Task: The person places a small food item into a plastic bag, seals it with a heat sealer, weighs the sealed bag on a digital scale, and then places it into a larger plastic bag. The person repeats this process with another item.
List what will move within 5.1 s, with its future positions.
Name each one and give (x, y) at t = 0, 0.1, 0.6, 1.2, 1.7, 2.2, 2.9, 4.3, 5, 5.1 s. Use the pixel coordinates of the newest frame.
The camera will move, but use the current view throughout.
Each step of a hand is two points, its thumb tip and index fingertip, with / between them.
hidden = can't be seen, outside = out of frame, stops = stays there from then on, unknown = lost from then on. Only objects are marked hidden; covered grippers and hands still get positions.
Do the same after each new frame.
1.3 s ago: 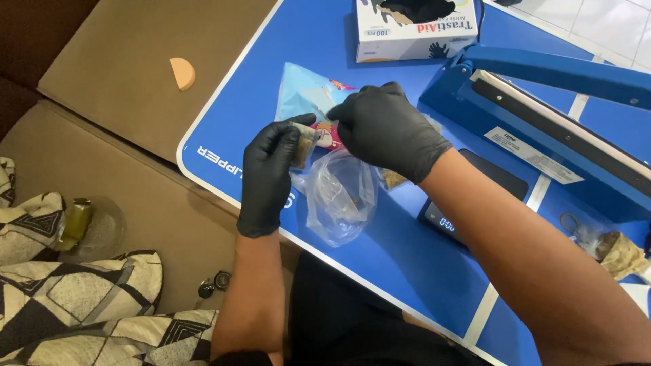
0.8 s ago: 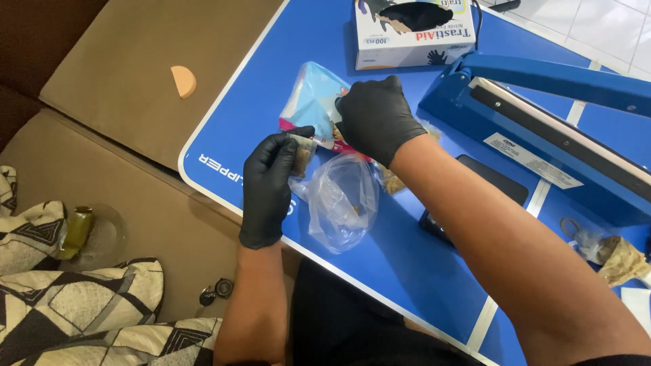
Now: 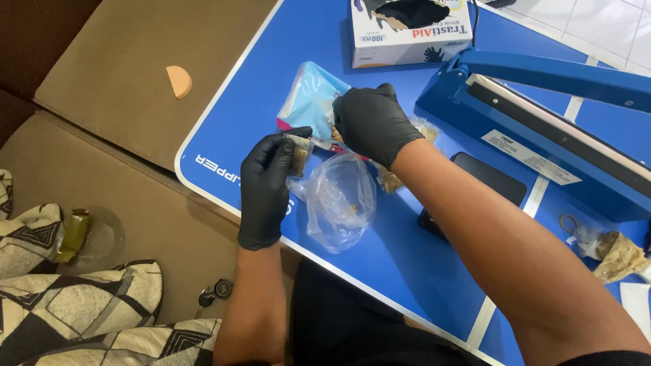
small clear sachet of brown filling: (299, 156) (298, 154) (299, 155) (303, 157) (303, 157) (311, 149) (322, 139) (340, 122) (343, 111) (346, 108)
blue and pink tissue pack: (317, 106) (316, 105) (325, 107) (338, 105) (338, 105) (338, 105) (338, 105) (348, 110) (355, 108) (359, 107)
white tissue sheet: hidden hidden (335, 96) (359, 71) (338, 109) (359, 60) (358, 101) (378, 82) (426, 66) (441, 63)
left hand: (290, 140)/(305, 140) (290, 141)/(304, 140) (289, 144)/(303, 133) (293, 146)/(309, 138) (290, 147)/(306, 142) (303, 135)/(315, 117) (312, 127)/(321, 116) (337, 104)/(342, 81) (343, 90)/(351, 69) (345, 88)/(353, 67)
right hand: (344, 124)/(356, 114) (349, 127)/(356, 113) (357, 92)/(356, 91) (386, 39)/(391, 37) (368, 119)/(370, 72) (392, 52)/(394, 48) (371, 89)/(370, 46) (416, 103)/(422, 96) (497, 53)/(505, 56) (513, 45)/(528, 37)

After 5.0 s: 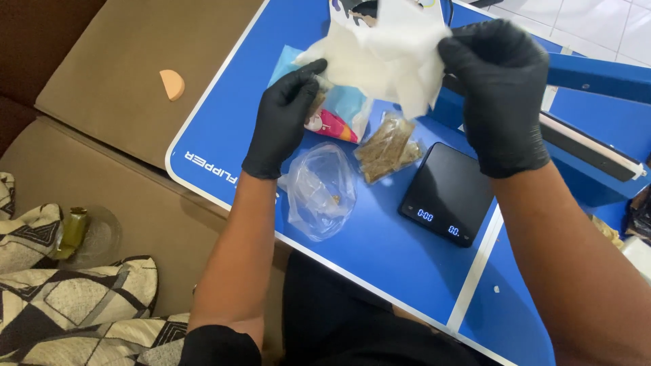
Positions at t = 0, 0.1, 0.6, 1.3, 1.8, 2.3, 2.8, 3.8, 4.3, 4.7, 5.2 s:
small clear sachet of brown filling: (316, 103) (319, 100) (311, 87) (330, 128) (407, 192) (475, 249) (536, 300) hidden hidden (543, 311) (534, 312)
blue and pink tissue pack: (328, 100) (331, 99) (320, 91) (290, 81) stops
white tissue sheet: (384, 56) (399, 52) (486, 51) (518, 157) (496, 263) (521, 300) (544, 300) (523, 308) (523, 306) (533, 309) (534, 307)
left hand: (314, 82)/(322, 63) (316, 81)/(324, 61) (307, 69)/(310, 51) (324, 113)/(336, 111) (512, 280)/(525, 275) (507, 291)/(506, 308) (531, 291)/(535, 303) (533, 300)/(534, 314) (540, 297)/(546, 307) (537, 291)/(543, 297) (533, 290)/(534, 294)
right hand: (448, 41)/(454, 43) (463, 33)/(473, 25) (552, 16)/outside (583, 146)/(573, 137) (519, 293)/(527, 269) (534, 299)/(530, 290) (575, 299)/(569, 285) (531, 289)/(525, 288) (534, 290)/(530, 290) (544, 286)/(538, 288) (550, 288)/(554, 286)

